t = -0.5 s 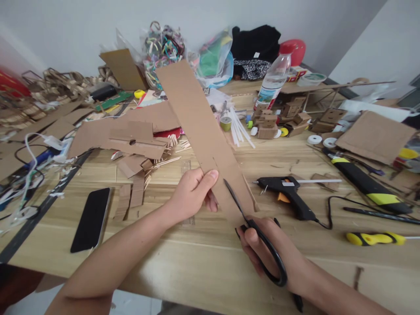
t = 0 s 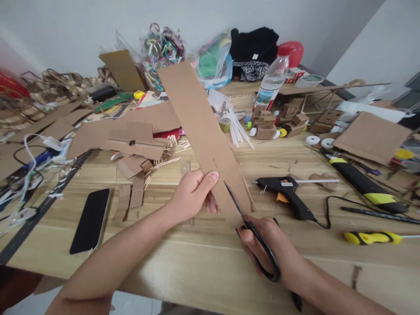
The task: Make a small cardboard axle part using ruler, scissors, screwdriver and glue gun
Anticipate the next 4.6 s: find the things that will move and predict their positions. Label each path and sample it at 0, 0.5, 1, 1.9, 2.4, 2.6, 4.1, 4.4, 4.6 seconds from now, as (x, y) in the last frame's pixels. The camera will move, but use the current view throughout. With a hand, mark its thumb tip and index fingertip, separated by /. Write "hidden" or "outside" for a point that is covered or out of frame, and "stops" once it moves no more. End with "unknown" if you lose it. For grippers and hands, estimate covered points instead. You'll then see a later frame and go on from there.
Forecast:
long brown cardboard sheet: (203, 137) (200, 136) (201, 137) (215, 157) (215, 154) (213, 152) (214, 151) (215, 157) (215, 157)
left hand: (229, 169)/(217, 197) (221, 165)/(209, 190) (223, 168)/(209, 196) (237, 178)/(223, 207) (238, 179)/(225, 211) (237, 179)/(222, 208) (231, 172)/(215, 193) (231, 173)/(215, 195) (231, 174)/(216, 197)
right hand: (234, 226)/(247, 246) (244, 223)/(250, 249) (245, 224)/(254, 251) (247, 223)/(245, 241) (245, 225)/(243, 243) (238, 221)/(238, 242) (225, 220)/(237, 242) (236, 221)/(236, 245) (240, 220)/(235, 242)

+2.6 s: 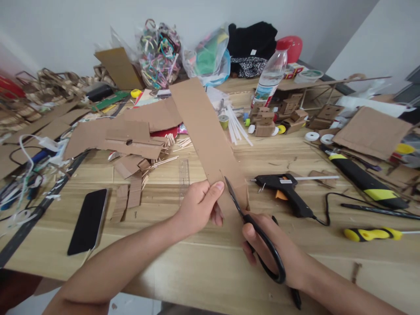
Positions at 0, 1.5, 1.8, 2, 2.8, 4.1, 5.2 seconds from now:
long brown cardboard sheet: (209, 150) (210, 149) (211, 155) (211, 155) (216, 154) (220, 156) (216, 156)
left hand: (234, 177)/(220, 207) (227, 170)/(212, 192) (227, 171)/(213, 194) (228, 172)/(214, 196) (230, 177)/(218, 201) (235, 182)/(221, 206) (225, 170)/(209, 184)
right hand: (235, 220)/(236, 241) (222, 219)/(235, 241) (233, 220)/(234, 244) (237, 219)/(233, 241) (237, 220)/(229, 240) (232, 220)/(220, 235) (231, 215)/(249, 233)

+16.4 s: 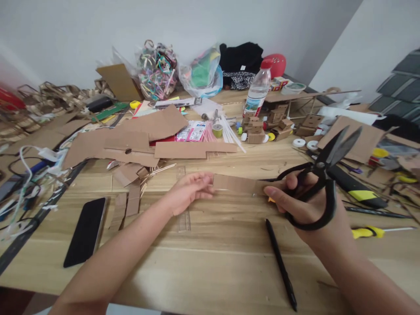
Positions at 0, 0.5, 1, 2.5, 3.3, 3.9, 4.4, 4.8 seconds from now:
black scissors: (318, 176) (321, 180) (341, 171) (256, 206) (223, 235) stops
small cardboard strip: (240, 185) (222, 184) (211, 172) (212, 198) (227, 204) (227, 214) (226, 213) (224, 209)
left hand: (221, 177)/(214, 177) (211, 171)/(203, 174) (202, 165)/(192, 171) (211, 203)/(210, 201) (240, 201)/(227, 200) (234, 203)/(226, 203) (235, 202)/(225, 203) (230, 201)/(228, 200)
right hand: (256, 184)/(292, 189) (255, 182)/(288, 190) (269, 173)/(306, 183) (242, 213)/(254, 214) (227, 193)/(234, 197) (224, 201)/(234, 203) (223, 202)/(234, 203) (226, 204)/(232, 203)

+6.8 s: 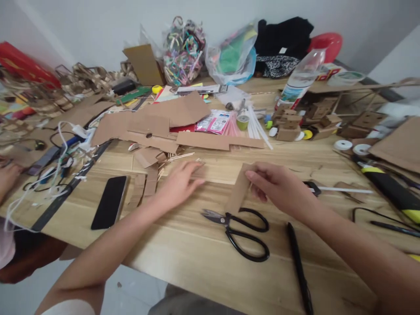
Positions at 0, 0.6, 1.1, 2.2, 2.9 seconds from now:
small cardboard strip: (240, 188) (229, 188) (229, 188) (227, 186) (219, 188)
clear plastic ruler: hidden (180, 174) (196, 179) (217, 195) (221, 192)
left hand: (202, 180)/(203, 172) (181, 175)/(182, 175) (215, 177)/(209, 177) (215, 184)/(226, 183) (211, 186)/(219, 183)
right hand: (240, 173)/(252, 186) (241, 173)/(235, 161) (234, 204)/(228, 208) (244, 195)/(241, 201) (252, 192)/(246, 201)

